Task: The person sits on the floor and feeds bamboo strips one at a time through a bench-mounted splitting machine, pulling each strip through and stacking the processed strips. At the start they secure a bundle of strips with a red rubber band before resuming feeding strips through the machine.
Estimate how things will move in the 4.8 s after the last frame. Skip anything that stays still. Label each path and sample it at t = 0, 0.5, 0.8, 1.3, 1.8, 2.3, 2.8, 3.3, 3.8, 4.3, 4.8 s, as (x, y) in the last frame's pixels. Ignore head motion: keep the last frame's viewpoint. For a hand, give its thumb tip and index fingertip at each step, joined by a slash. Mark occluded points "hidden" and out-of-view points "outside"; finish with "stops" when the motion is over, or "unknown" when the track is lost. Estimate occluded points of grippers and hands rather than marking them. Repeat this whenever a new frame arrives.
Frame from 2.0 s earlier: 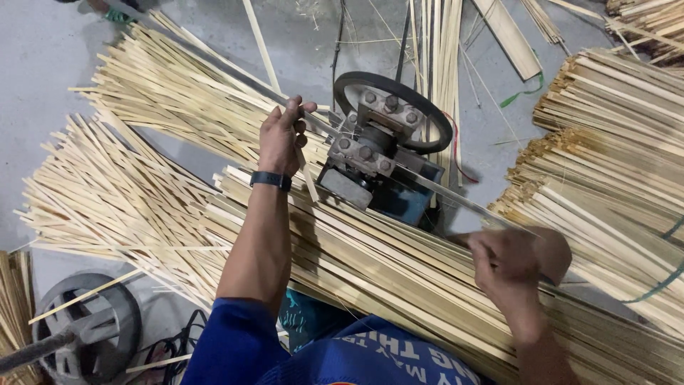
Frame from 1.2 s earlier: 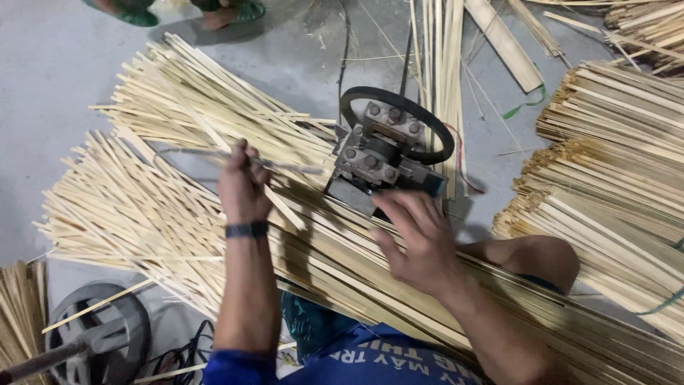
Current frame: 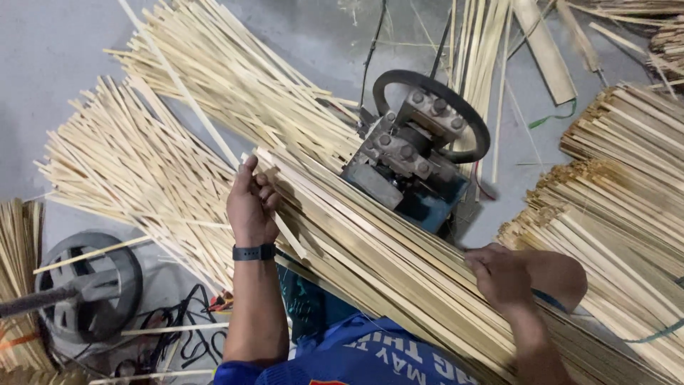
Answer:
pale bamboo strip: (203, 118) (222, 117) (267, 99) (305, 85) (318, 84) (315, 71) (269, 67) (297, 79) (316, 61) (233, 51) (254, 114)
dark bamboo strip: (476, 257) (541, 286) (591, 286) (492, 224) (403, 152) (274, 46) (259, 74) (280, 81) (301, 61) (214, 44) (348, 140)
pale bamboo strip: hidden hidden hidden hidden hidden (533, 295) (569, 284) (470, 201) (343, 111) (248, 69) (253, 120)
left hand: (236, 168)/(253, 159) (249, 149)/(262, 141) (293, 122)/(302, 123) (333, 96)/(329, 103) (318, 77)/(333, 82) (322, 66)/(338, 72) (271, 74)/(290, 73) (317, 89)/(311, 82) (338, 74)/(335, 71) (239, 35)/(248, 53) (273, 110)/(269, 90)
right hand: (472, 260)/(470, 259) (588, 316)/(588, 304) (653, 332)/(657, 340) (558, 280)/(561, 266) (477, 255)/(476, 252) (598, 328)/(605, 337) (658, 351)/(671, 376) (507, 255)/(513, 246) (459, 260)/(460, 256) (406, 216)/(404, 209) (356, 170)/(351, 159)

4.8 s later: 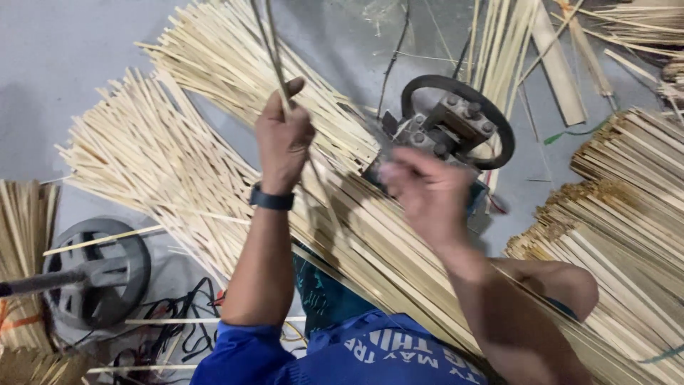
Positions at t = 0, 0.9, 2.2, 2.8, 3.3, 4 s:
dark bamboo strip: (379, 137) (564, 133) stops
pale bamboo strip: hidden (489, 269) (564, 291) (566, 274) (529, 262) (485, 202)
left hand: (307, 104)/(304, 85) (206, 186)/(169, 189) (490, 250)/(478, 221) (458, 233)/(461, 235) (336, 108)/(337, 107) (357, 78)/(366, 76)
right hand: (387, 165)/(383, 155) (475, 267)/(473, 265) (672, 367)/outside (654, 347)/(656, 372) (562, 295)/(558, 275) (576, 287)/(578, 269)

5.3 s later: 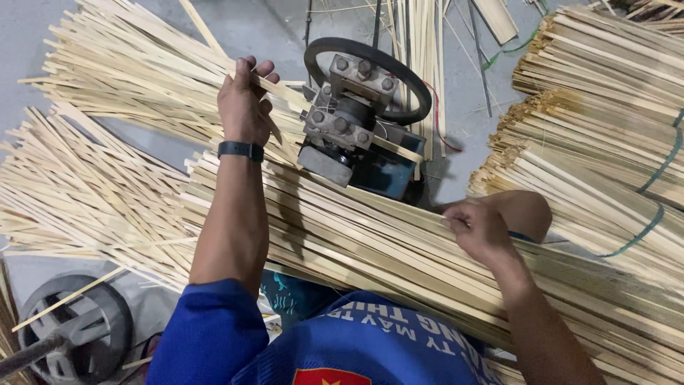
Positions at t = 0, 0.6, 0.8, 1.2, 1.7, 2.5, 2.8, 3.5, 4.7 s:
pale bamboo strip: (227, 59) (173, 78) (184, 84) (207, 84) (223, 64) hidden hidden hidden hidden
pale bamboo strip: (262, 82) (157, 67) (173, 73) (202, 77) hidden hidden hidden hidden hidden
pale bamboo strip: hidden (530, 241) (553, 225) (450, 176) (292, 95) (93, 147) outside (49, 137) (243, 71)
pale bamboo strip: hidden hidden hidden hidden hidden hidden hidden (533, 219) (200, 63)
left hand: (238, 61)/(252, 61) (159, 69)/(188, 72) (174, 67)/(204, 75) (227, 70)/(237, 87) (226, 57)/(247, 63) outside/(7, 128) outside (101, 179)/(120, 169) (249, 70)/(263, 70)
right hand: (447, 221)/(445, 220) (614, 263)/(610, 262) (634, 269)/(640, 274) (482, 215)/(478, 214) (441, 216)/(439, 209) (463, 223)/(461, 221) (463, 235)/(458, 228) (609, 275)/(612, 275) (444, 224)/(447, 223)

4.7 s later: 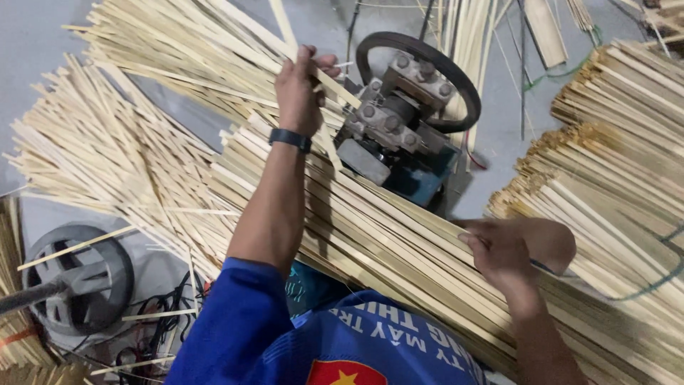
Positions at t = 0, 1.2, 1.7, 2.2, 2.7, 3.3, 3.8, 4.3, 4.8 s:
pale bamboo strip: hidden (450, 173) (256, 26) (230, 38) hidden hidden hidden hidden hidden
bunch of split bamboo strips: hidden hidden (285, 44) (256, 48) (251, 48) (270, 60) (281, 57) (239, 43) (269, 52)
pale bamboo strip: hidden hidden hidden hidden (508, 249) (490, 202) (336, 86) hidden hidden
pale bamboo strip: hidden hidden hidden hidden hidden hidden hidden (562, 246) (453, 173)
left hand: (302, 52)/(315, 54) (298, 46)/(312, 56) (291, 42)/(306, 48) (263, 35)/(276, 44) (249, 30)/(268, 36) (289, 48)/(282, 63) (288, 41)/(301, 53) (239, 26)/(260, 37) (286, 37)/(288, 54)
right hand: (466, 236)/(468, 236) (459, 226)/(460, 221) (562, 269)/(563, 260) (418, 265)/(445, 234) (530, 269)/(532, 261) (491, 236)/(495, 230) (516, 265)/(517, 252) (634, 295)/(633, 293) (488, 236)/(487, 229)

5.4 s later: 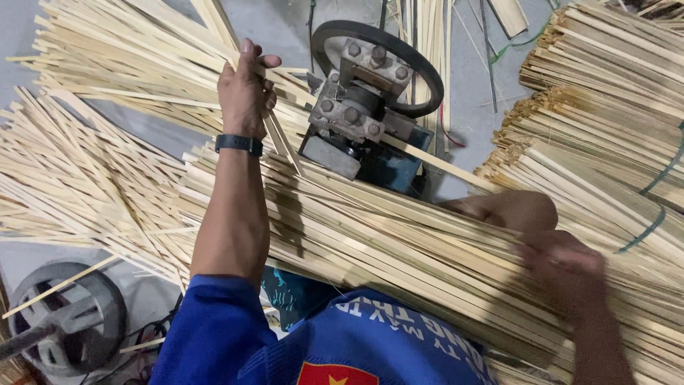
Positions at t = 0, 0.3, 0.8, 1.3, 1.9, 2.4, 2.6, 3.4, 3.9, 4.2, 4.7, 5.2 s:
bunch of split bamboo strips: (237, 59) (212, 57) (188, 57) (224, 62) (162, 57) (220, 59) (224, 61) (184, 44) (224, 62) (231, 59) (232, 56) (189, 56)
pale bamboo strip: (513, 237) (555, 227) (444, 173) (283, 91) hidden hidden hidden hidden hidden hidden hidden hidden
pale bamboo strip: hidden hidden hidden (517, 240) (484, 194) (386, 148) (301, 109) hidden hidden hidden hidden hidden
pale bamboo strip: hidden hidden hidden hidden hidden hidden (474, 226) (539, 237) (479, 191) (409, 154) (215, 44) hidden
pale bamboo strip: hidden hidden hidden hidden hidden hidden hidden hidden hidden hidden (552, 230) (478, 189)
left hand: (248, 41)/(257, 55) (215, 37)/(230, 49) (200, 43)/(216, 62) (238, 49)/(239, 65) (170, 43)/(193, 55) (246, 53)/(244, 65) (246, 52)/(247, 65) (188, 30)/(212, 42) (252, 55)/(250, 64) (259, 52)/(258, 61) (253, 46)/(256, 58) (198, 45)/(216, 52)
right hand: (519, 253)/(526, 250) (610, 258)/(613, 257) (465, 211)/(468, 205) (533, 255)/(534, 242) (511, 212)/(512, 205) (443, 221)/(444, 220) (441, 220)/(452, 203) (608, 280)/(607, 274) (508, 228)/(507, 201) (447, 230)/(451, 219) (578, 259)/(582, 248) (497, 211)/(499, 195)

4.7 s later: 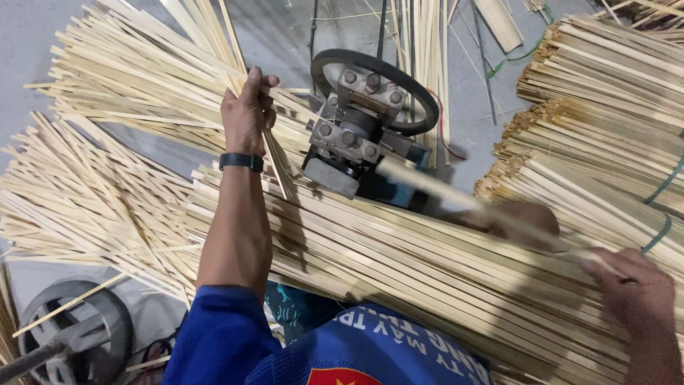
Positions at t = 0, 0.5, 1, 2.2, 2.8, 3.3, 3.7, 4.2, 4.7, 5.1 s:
bunch of split bamboo strips: (235, 77) (194, 78) (231, 85) (220, 87) (210, 76) (208, 87) (234, 81) (188, 66) (218, 88) (229, 84)
pale bamboo strip: (556, 241) (479, 201) (311, 122) hidden hidden hidden hidden hidden hidden hidden
pale bamboo strip: hidden hidden (477, 227) (386, 158) (176, 51) hidden hidden hidden hidden hidden
pale bamboo strip: hidden hidden hidden hidden (563, 234) (452, 182) (305, 113) hidden hidden hidden
pale bamboo strip: hidden hidden hidden hidden hidden hidden hidden (560, 241) (426, 177) (280, 109)
left hand: (255, 67)/(258, 78) (202, 68)/(220, 73) (256, 79)/(251, 83) (246, 83)/(243, 87) (228, 59)/(230, 70) (235, 82)/(232, 87) (257, 78)/(256, 85) (202, 57)/(214, 64) (251, 87)/(245, 89) (259, 84)/(253, 84)
right hand: (583, 269)/(588, 258) (498, 223)/(500, 206) (471, 238)/(473, 237) (441, 235)/(445, 232) (612, 256)/(614, 258) (451, 225)/(449, 224) (475, 239)/(481, 227) (603, 262)/(615, 273) (442, 228)/(442, 225) (461, 236)/(459, 228)

